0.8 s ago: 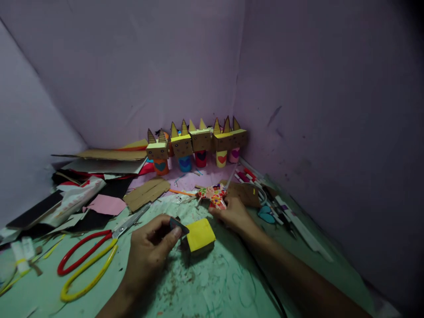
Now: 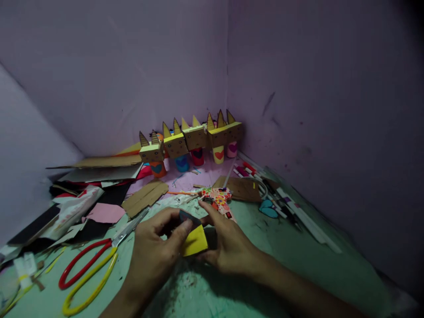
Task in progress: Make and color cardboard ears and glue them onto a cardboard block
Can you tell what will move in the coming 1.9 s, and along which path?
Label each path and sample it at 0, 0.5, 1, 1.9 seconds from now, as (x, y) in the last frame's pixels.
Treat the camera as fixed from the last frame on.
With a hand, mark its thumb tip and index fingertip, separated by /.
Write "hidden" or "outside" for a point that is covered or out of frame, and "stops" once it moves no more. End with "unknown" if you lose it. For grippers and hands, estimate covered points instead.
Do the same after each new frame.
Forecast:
small dark cardboard ear: (189, 219) (195, 223) (197, 225) (198, 229)
left hand: (191, 222)/(193, 227) (195, 224)/(198, 232) (198, 224)/(200, 233) (193, 260)/(188, 213)
right hand: (200, 259)/(197, 201) (200, 256)/(196, 200) (200, 257)/(197, 200) (203, 267)/(197, 206)

